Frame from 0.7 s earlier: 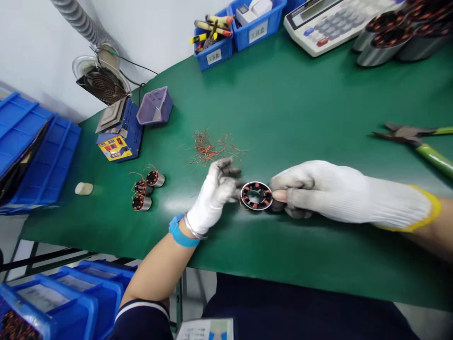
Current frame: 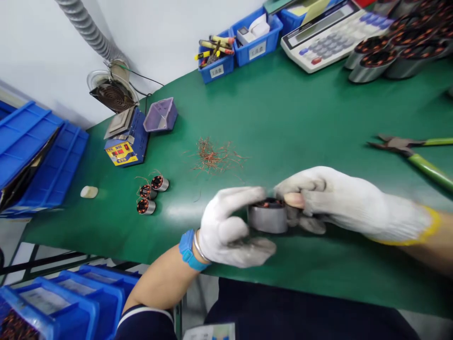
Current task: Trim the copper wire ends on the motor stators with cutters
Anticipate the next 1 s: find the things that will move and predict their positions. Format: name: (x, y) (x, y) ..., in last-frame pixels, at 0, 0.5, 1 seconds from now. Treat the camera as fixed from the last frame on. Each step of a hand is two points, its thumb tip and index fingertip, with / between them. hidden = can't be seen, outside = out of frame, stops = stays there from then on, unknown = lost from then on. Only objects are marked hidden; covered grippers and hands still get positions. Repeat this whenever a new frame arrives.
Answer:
motor stator with copper windings: (268, 215) (257, 197) (255, 204)
left hand: (275, 247)/(248, 232) (260, 208)/(248, 199) (230, 172)/(254, 196)
right hand: (286, 199)/(290, 215) (275, 208)/(283, 219) (271, 209)/(284, 219)

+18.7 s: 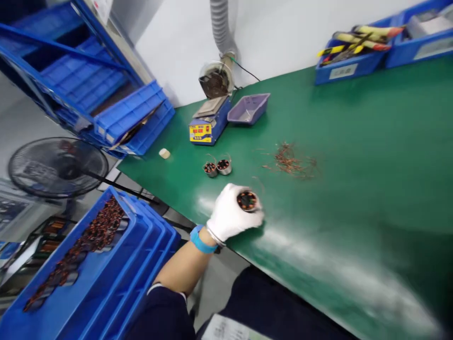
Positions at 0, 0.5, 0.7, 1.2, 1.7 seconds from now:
motor stator with copper windings: (247, 201) (346, 218) (337, 213) (337, 208) (338, 207)
left hand: (261, 214)/(251, 193) (349, 244)/(372, 185) (349, 228)/(347, 179) (358, 230)/(333, 171) (357, 229)/(328, 163)

